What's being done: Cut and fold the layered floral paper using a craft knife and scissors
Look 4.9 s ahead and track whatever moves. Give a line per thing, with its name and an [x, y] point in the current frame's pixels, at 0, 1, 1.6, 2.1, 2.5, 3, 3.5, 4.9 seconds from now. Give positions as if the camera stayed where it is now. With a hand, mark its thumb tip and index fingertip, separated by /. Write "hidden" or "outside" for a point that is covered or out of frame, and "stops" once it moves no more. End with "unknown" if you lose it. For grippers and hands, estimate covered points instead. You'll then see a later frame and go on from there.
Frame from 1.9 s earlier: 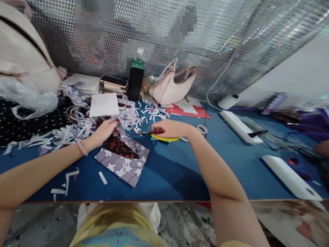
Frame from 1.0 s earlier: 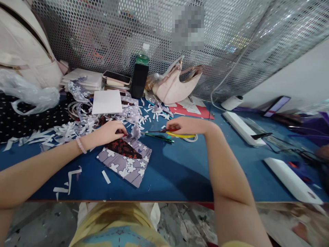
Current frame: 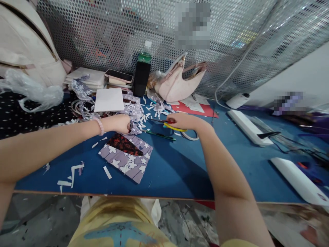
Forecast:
scissors with red and yellow handles: [169, 123] hidden [159, 122] stops
green craft knife: [160, 135] [156, 128] [141, 140] [138, 141] [144, 130] [155, 132] [155, 132] [162, 110]
layered floral paper: [126, 154] [136, 160] [137, 161] [137, 161] [132, 158] stops
left hand: [126, 132]/[124, 134] [127, 184]/[143, 165] [131, 182]/[143, 165] [132, 181]/[143, 164] [127, 144]/[132, 145] [122, 136]/[127, 134] [121, 136]/[126, 133] [117, 150]/[127, 133]
right hand: [166, 124]/[170, 125] [151, 127]/[150, 127] [145, 140]/[138, 141] [145, 142]/[137, 145] [149, 131]/[146, 130] [134, 139]/[128, 136] [136, 136]/[130, 137] [150, 116]/[150, 120]

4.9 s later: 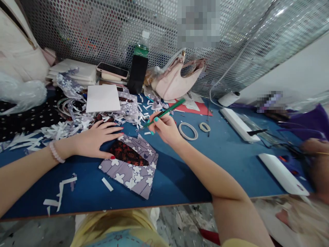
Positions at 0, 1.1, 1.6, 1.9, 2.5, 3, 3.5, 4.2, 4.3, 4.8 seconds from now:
green craft knife: [166, 113] [149, 142] [152, 140] [158, 139] [150, 138] [157, 140] [156, 138] [158, 129] stops
right hand: [152, 119]/[151, 122] [132, 139]/[137, 146] [136, 141]/[142, 147] [140, 139]/[146, 145] [135, 139]/[139, 145] [140, 142]/[146, 148] [141, 142]/[145, 145] [145, 136]/[149, 135] [144, 137]/[147, 136] [146, 137]/[150, 140]

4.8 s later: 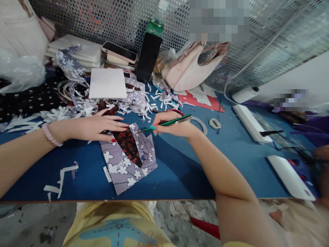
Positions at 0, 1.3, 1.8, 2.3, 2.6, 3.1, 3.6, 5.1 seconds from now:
scissors with red and yellow handles: [175, 113] [175, 113] [175, 113] [171, 115] [170, 114] [169, 115] [176, 115] [157, 144]
green craft knife: [168, 123] [174, 127] [179, 121] hidden hidden hidden hidden [188, 117]
layered floral paper: [129, 156] [127, 155] [123, 157] [121, 159] [120, 144] [133, 134] [140, 133] [136, 135]
left hand: [116, 139]/[127, 132] [113, 139]/[126, 132] [116, 138]/[125, 136] [138, 139]/[139, 137] [125, 120]/[123, 123] [117, 124]/[122, 123] [124, 131]/[123, 136] [127, 146]/[124, 149]
right hand: [152, 129]/[156, 133] [160, 128]/[164, 131] [175, 115]/[166, 115] [177, 119]/[173, 113] [186, 114]/[179, 109] [175, 116]/[171, 115] [172, 117]/[173, 113] [160, 148]/[159, 144]

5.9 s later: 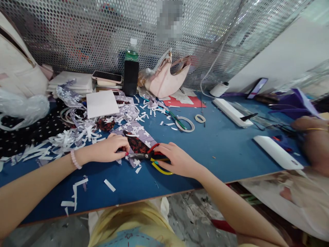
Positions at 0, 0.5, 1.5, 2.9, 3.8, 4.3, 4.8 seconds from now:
scissors with red and yellow handles: [154, 158] [148, 157] [146, 156] [143, 157] [153, 161] stops
left hand: [127, 152]/[125, 155] [127, 152]/[126, 155] [128, 152]/[127, 155] [129, 152]/[125, 155] [130, 155]/[129, 156] [133, 153]/[130, 156] [133, 152]/[130, 156]
right hand: [156, 160]/[153, 155] [150, 160]/[151, 155] [147, 159]/[149, 153] [142, 161]/[146, 154] [153, 164]/[157, 160] stops

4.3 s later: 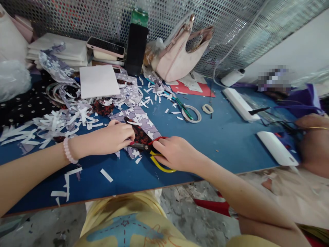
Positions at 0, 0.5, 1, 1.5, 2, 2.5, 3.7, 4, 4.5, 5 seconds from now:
scissors with red and yellow handles: [153, 150] [152, 150] [151, 149] [149, 148] [146, 147] [143, 150] [161, 146] [158, 147] [147, 146] [144, 144]
left hand: [133, 141]/[129, 145] [132, 141]/[129, 144] [133, 140]/[130, 143] [132, 141]/[129, 144] [132, 141]/[129, 143] [128, 138]/[127, 140] [123, 143]/[132, 145] [122, 144]/[131, 144] [124, 147]/[132, 142] [123, 143]/[131, 130]
right hand: [153, 155]/[157, 150] [152, 154]/[156, 150] [151, 153]/[155, 148] [149, 153]/[153, 148] [148, 151]/[151, 146] [144, 153]/[149, 147] [162, 148]/[164, 145] [156, 154]/[157, 146] [147, 149]/[147, 142] [145, 147]/[144, 140]

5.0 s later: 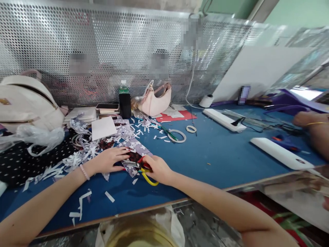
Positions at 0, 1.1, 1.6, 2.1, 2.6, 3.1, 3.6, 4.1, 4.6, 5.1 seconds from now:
scissors with red and yellow handles: [142, 168] [155, 148] [164, 149] [164, 147] [164, 147] [163, 147] [161, 147] [165, 147] [169, 146] [174, 147]
left hand: [124, 169]/[130, 157] [118, 150]/[114, 151] [121, 158]/[122, 156] [121, 161]/[124, 160] [122, 161]/[126, 159] [104, 136]/[115, 144] [139, 122]/[145, 122] [138, 133]/[138, 137] [140, 140]/[136, 146] [143, 144]/[138, 149]
right hand: [143, 171]/[142, 164] [149, 152]/[152, 151] [158, 156]/[161, 149] [161, 153]/[165, 149] [162, 153]/[166, 149] [163, 151]/[169, 149] [162, 150]/[166, 148] [164, 151]/[169, 148] [169, 150]/[172, 147] [173, 150]/[177, 148]

